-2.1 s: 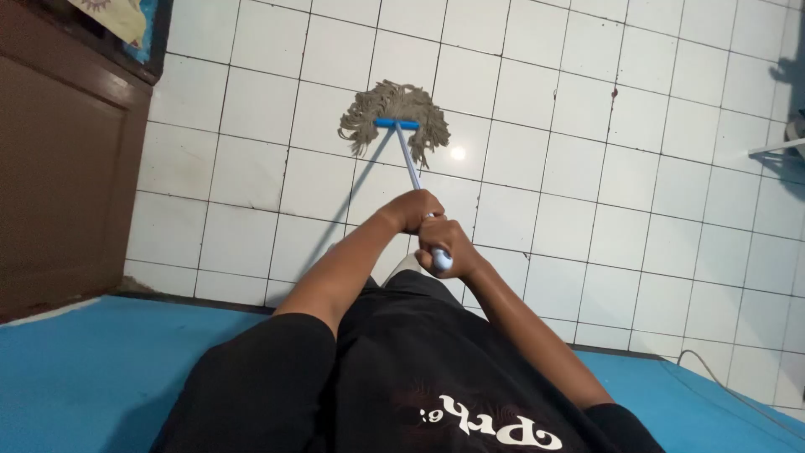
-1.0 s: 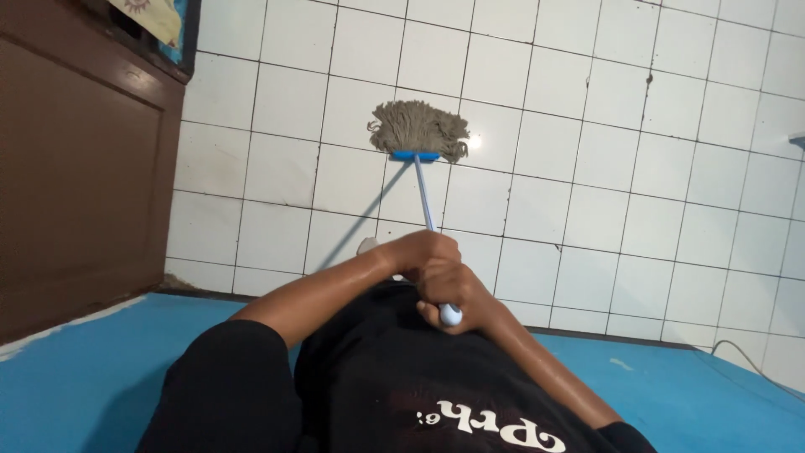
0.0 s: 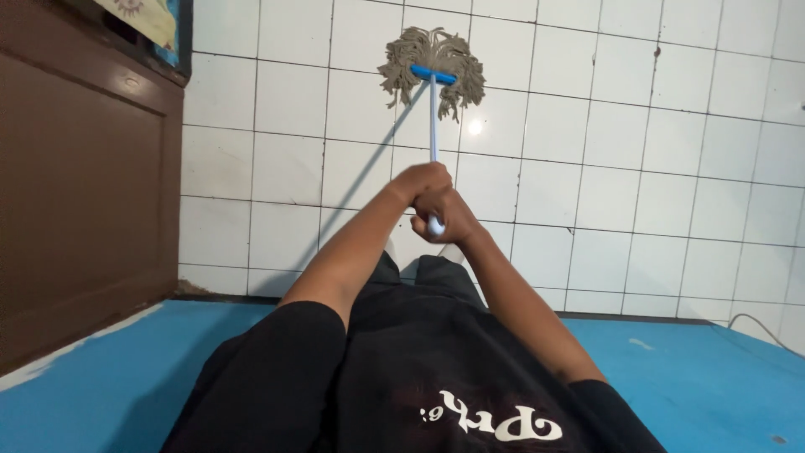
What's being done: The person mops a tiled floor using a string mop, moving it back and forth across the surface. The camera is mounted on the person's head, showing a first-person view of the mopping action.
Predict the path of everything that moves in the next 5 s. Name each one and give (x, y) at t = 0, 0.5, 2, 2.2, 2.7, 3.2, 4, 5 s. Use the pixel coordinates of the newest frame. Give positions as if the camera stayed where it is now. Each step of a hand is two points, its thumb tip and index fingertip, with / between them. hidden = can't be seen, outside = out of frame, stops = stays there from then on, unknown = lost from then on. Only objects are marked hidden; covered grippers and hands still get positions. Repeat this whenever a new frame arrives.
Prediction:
string mop with blue handle: (434, 106) (417, 183) (397, 160) (390, 189) (390, 168) (399, 104) (396, 198) (405, 113)
left hand: (443, 182)/(443, 195) (446, 259)/(445, 265) (441, 243)/(432, 246) (442, 270)/(429, 270) (431, 249)/(422, 264) (427, 200)/(421, 208) (447, 275)/(432, 273) (420, 188)/(415, 205)
right hand: (406, 219)/(425, 225) (421, 318)/(438, 326) (399, 299)/(418, 296) (399, 330)/(423, 331) (401, 315)/(424, 316) (397, 242)/(414, 239) (402, 336)/(426, 341) (384, 237)/(407, 235)

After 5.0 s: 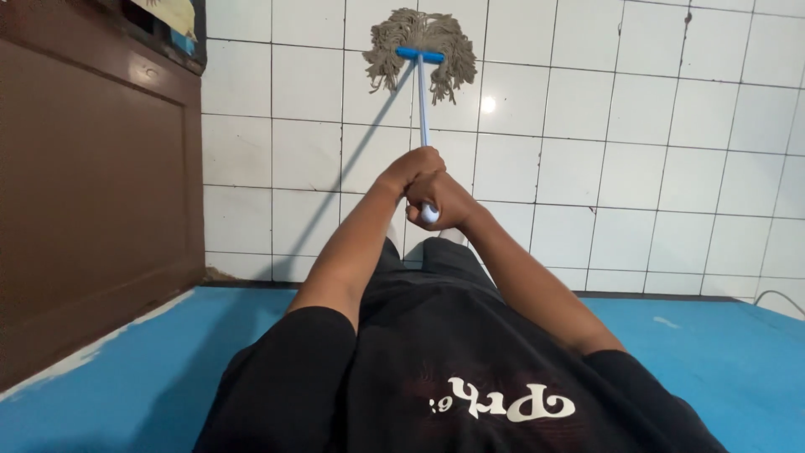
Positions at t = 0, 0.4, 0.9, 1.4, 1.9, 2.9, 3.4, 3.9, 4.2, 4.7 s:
string mop with blue handle: (421, 87) (425, 140) (421, 170) (415, 97) (409, 119) (411, 95) (419, 83) (410, 155) (412, 142) (427, 65)
left hand: (437, 165)/(432, 182) (454, 225)/(446, 231) (438, 262)/(443, 253) (414, 192)/(423, 189) (423, 213)/(424, 211) (429, 178)/(430, 179) (431, 170)/(434, 171) (439, 253)/(433, 248) (434, 237)/(429, 232) (432, 157)/(428, 163)
right hand: (403, 213)/(425, 211) (416, 271)/(436, 272) (420, 301)/(440, 305) (397, 234)/(417, 231) (399, 259)/(418, 259) (408, 221)/(416, 212) (405, 210)/(422, 210) (410, 301)/(427, 302) (406, 279)/(422, 280) (404, 198)/(421, 200)

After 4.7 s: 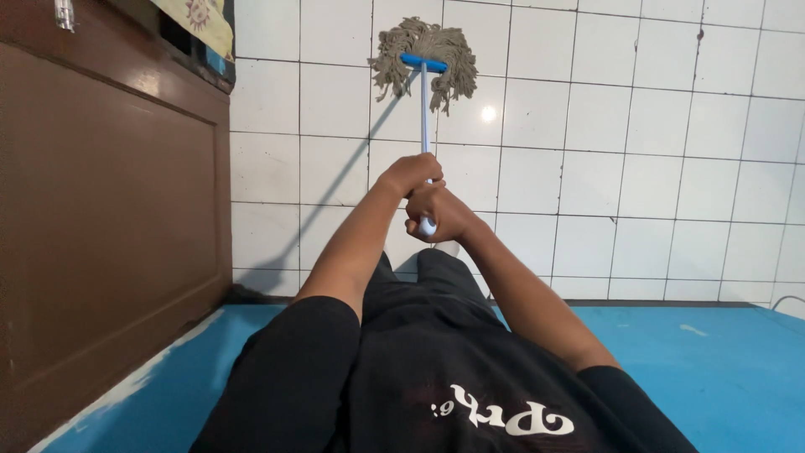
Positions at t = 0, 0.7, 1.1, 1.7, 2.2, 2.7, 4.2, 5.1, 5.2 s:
string mop with blue handle: (424, 93) (424, 150) (419, 158) (403, 84) (393, 146) (388, 159) (410, 174) (412, 119) (411, 131)
left hand: (431, 180)/(428, 186) (447, 245)/(443, 242) (443, 255)/(442, 248) (426, 163)/(426, 165) (430, 234)/(421, 230) (431, 247)/(418, 243) (444, 270)/(435, 260) (435, 214)/(436, 214) (436, 230)/(436, 229)
right hand: (404, 224)/(421, 225) (420, 289)/(434, 287) (416, 290)/(436, 292) (398, 195)/(410, 196) (400, 279)/(411, 277) (398, 292)/(414, 293) (413, 315)/(431, 317) (414, 263)/(423, 258) (414, 276)/(427, 275)

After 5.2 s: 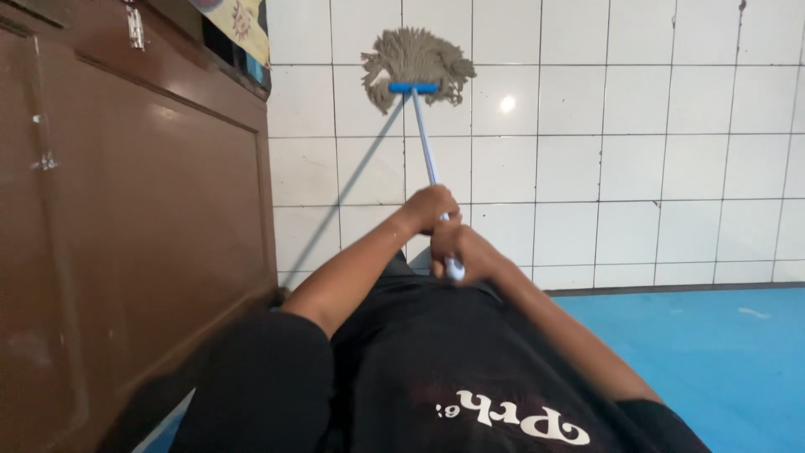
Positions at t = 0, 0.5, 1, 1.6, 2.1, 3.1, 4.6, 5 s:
string mop with blue handle: (420, 120) (415, 165) (408, 121) (401, 101) (386, 161) (396, 83) stops
left hand: (449, 219)/(450, 218) (462, 266)/(449, 258) (450, 212)/(441, 211) (432, 193)/(430, 192) (446, 243)/(438, 240) (427, 162)/(424, 165) stops
right hand: (430, 266)/(443, 265) (437, 318)/(454, 322) (420, 253)/(435, 252) (415, 247)/(422, 235) (426, 297)/(446, 298) (403, 202)/(418, 201) stops

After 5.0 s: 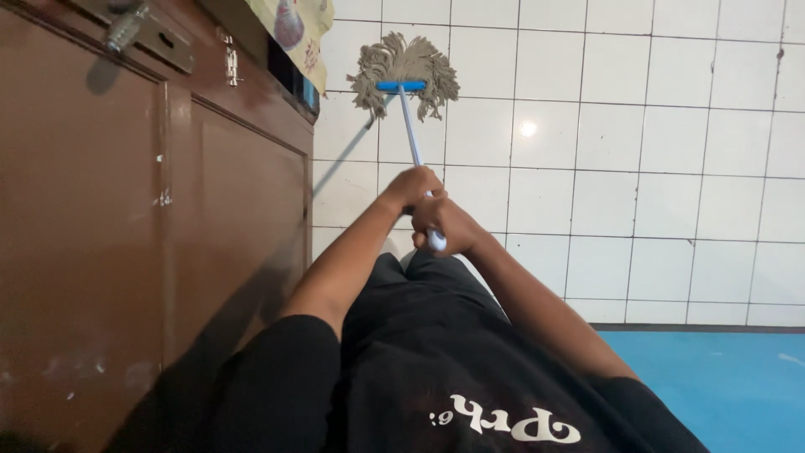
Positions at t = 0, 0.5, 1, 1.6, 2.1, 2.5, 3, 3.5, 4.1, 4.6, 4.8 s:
string mop with blue handle: (407, 116) (395, 180) (400, 217) (385, 129) (385, 148) (382, 220) (364, 177) (361, 108) (390, 175) (396, 178) (389, 143)
left hand: (440, 198)/(435, 196) (445, 266)/(432, 256) (450, 279)/(436, 272) (423, 189)/(422, 194) (427, 234)/(426, 234) (443, 301)/(433, 298) (424, 258)/(414, 256) (391, 158)/(386, 166) (431, 269)/(425, 261) (432, 279)/(425, 279) (432, 249)/(424, 256)
right hand: (412, 239)/(426, 240) (420, 325)/(432, 321) (427, 361)/(438, 358) (405, 254)/(420, 250) (411, 295)/(424, 296) (417, 388)/(433, 384) (398, 340)/(408, 331) (378, 216)/(382, 219) (409, 336)/(426, 332) (409, 351)/(424, 346) (409, 306)/(418, 294)

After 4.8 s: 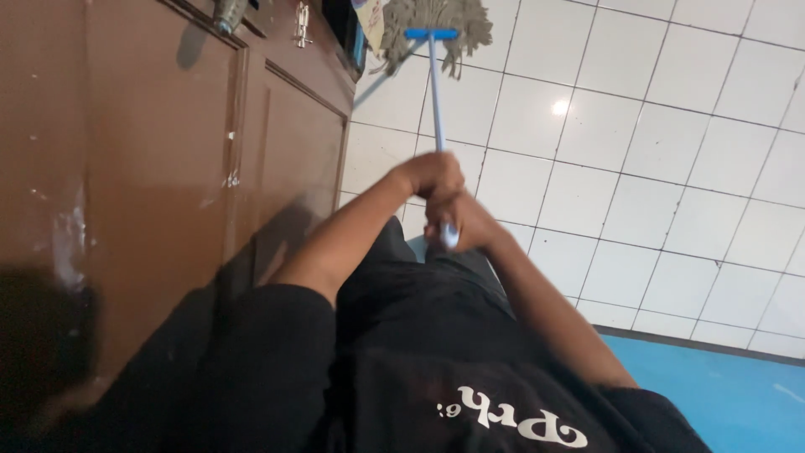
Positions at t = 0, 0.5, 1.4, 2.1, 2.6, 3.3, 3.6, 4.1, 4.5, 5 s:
string mop with blue handle: (434, 69) (446, 15) (442, 129) (445, 56) (431, 149) (416, 100) (410, 93) (416, 168) (415, 179) (423, 123)
left hand: (457, 193)/(447, 199) (465, 109)/(459, 110) (469, 229)/(462, 233) (469, 149)/(466, 157) (481, 248)/(471, 252) (453, 192)/(447, 200) (448, 172)/(430, 179) (463, 257)/(455, 259) (472, 255)/(456, 261) (470, 215)/(457, 220)
right hand: (427, 241)/(438, 232) (420, 155)/(440, 155) (447, 296)/(464, 297) (438, 195)/(458, 198) (452, 312)/(474, 313) (423, 249)/(439, 248) (412, 231)/(433, 230) (443, 330)/(468, 330) (444, 324)/(464, 326) (434, 268)/(442, 267)

